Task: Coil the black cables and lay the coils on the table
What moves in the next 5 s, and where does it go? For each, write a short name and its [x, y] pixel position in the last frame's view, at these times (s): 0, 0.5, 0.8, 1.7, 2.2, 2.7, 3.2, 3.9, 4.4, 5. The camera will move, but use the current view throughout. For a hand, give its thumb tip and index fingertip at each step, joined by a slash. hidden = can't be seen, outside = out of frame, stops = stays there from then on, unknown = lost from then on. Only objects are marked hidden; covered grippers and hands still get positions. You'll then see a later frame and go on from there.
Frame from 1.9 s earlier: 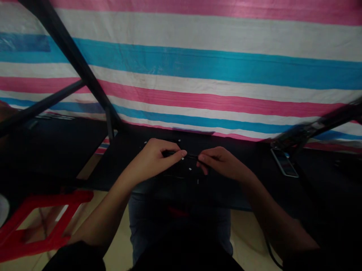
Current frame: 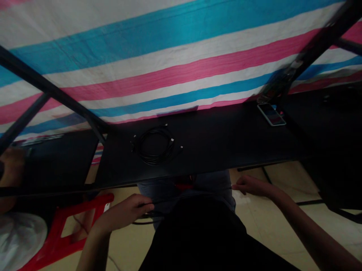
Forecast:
black cable: [189, 195] [190, 195] [189, 197] [186, 188] [184, 189] [186, 191] [189, 192] [192, 191] [193, 191] [191, 181]
left hand: [156, 205]/[149, 215] [178, 197]/[177, 207] [175, 203]/[178, 210] [180, 189]/[181, 194] [180, 189]/[181, 194] [185, 195]/[183, 201] [185, 194]/[186, 200] [185, 194]/[185, 200] [185, 195]/[183, 203] [181, 183]/[182, 190]
right hand: [228, 188]/[243, 195] [201, 195]/[210, 202] [202, 196]/[206, 199] [191, 190]/[197, 196] [187, 190]/[192, 194] [186, 196]/[191, 200] [192, 194]/[196, 197] [199, 189]/[203, 192] [201, 189]/[207, 194] [199, 177]/[204, 183]

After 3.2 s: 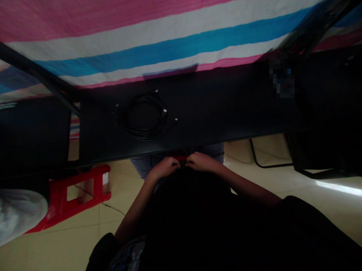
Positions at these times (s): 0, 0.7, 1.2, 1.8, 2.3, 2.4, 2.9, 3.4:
black cable: [183, 164] [186, 163] [188, 164] [187, 156] [189, 148] [188, 150] [191, 153] [188, 153]
left hand: [180, 167]/[180, 171] [180, 167]/[179, 172] [179, 168]/[177, 175] [176, 159]/[177, 165] [177, 152]/[178, 161] [178, 155]/[177, 163] [177, 160]/[179, 168] [172, 158]/[174, 165]
right hand: [186, 166]/[190, 168] [193, 161]/[196, 164] [196, 162]/[201, 166] [196, 152]/[200, 158] [201, 144]/[202, 150] [199, 147]/[201, 152] [203, 150]/[208, 155] [198, 153]/[205, 157]

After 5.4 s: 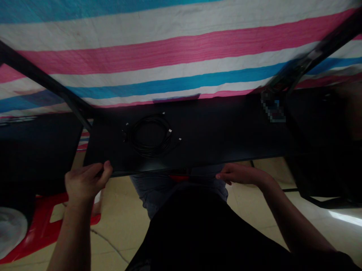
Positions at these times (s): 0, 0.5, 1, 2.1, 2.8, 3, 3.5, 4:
black cable: [167, 174] [147, 196] [157, 107] [179, 155] [185, 150] [189, 156] [182, 139] [177, 135]
right hand: [215, 177]/[230, 185] [229, 188]/[245, 196] [217, 163]/[224, 171] [181, 152]/[182, 154] [180, 157]/[184, 163] [185, 159]/[189, 164] [201, 143]/[204, 155] [195, 151]/[199, 155]

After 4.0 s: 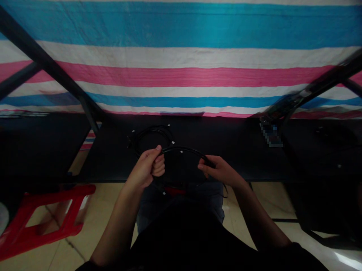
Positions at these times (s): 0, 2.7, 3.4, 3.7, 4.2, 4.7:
black cable: [182, 149] [185, 216] [171, 183] [188, 165] [205, 151] [217, 144]
left hand: [164, 147]/[157, 164] [185, 197]/[185, 194] [166, 148]/[169, 150] [176, 142]/[176, 141] [187, 143]/[187, 142] [205, 147]/[202, 138]
right hand: [197, 166]/[200, 170] [218, 207]/[210, 207] [210, 168]/[185, 175] [200, 173]/[193, 165] [219, 152]/[216, 151] [231, 146]/[234, 141]

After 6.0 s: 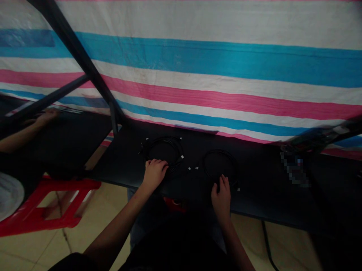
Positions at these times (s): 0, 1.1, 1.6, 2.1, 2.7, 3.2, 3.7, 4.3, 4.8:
black cable: [163, 160] [145, 125] [165, 130] [174, 154] [199, 176] [193, 162] [189, 166] [193, 173] [193, 172]
left hand: [167, 166]/[169, 167] [134, 136]/[130, 138] [129, 138]/[135, 148] [137, 146]/[146, 158] [202, 189]/[198, 186] [179, 169]/[182, 172] [160, 155]/[163, 157] [168, 162]/[175, 166] [168, 158]/[175, 169]
right hand: [215, 184]/[217, 176] [238, 184]/[235, 181] [185, 179]/[186, 169] [211, 175]/[204, 189] [210, 160]/[204, 169] [201, 157]/[195, 155] [224, 176]/[211, 173] [219, 178]/[206, 177] [224, 173]/[207, 184]

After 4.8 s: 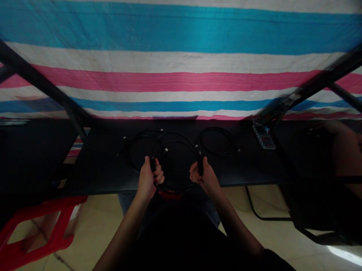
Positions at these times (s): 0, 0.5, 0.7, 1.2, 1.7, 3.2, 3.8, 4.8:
black cable: [176, 162] [171, 177] [169, 177] [169, 170] [171, 176] [211, 160] [200, 161] [207, 181]
left hand: [149, 154]/[158, 163] [133, 148]/[135, 155] [129, 149]/[129, 154] [142, 154]/[141, 149] [195, 184]/[195, 188] [176, 160]/[176, 165] [184, 161]/[184, 166] [177, 166]/[174, 165]
right hand: [206, 156]/[192, 170] [212, 157]/[207, 163] [218, 158]/[212, 163] [216, 156]/[214, 156] [225, 149]/[228, 163] [339, 149]/[329, 157] [276, 170]/[271, 181] [306, 215]/[292, 224]

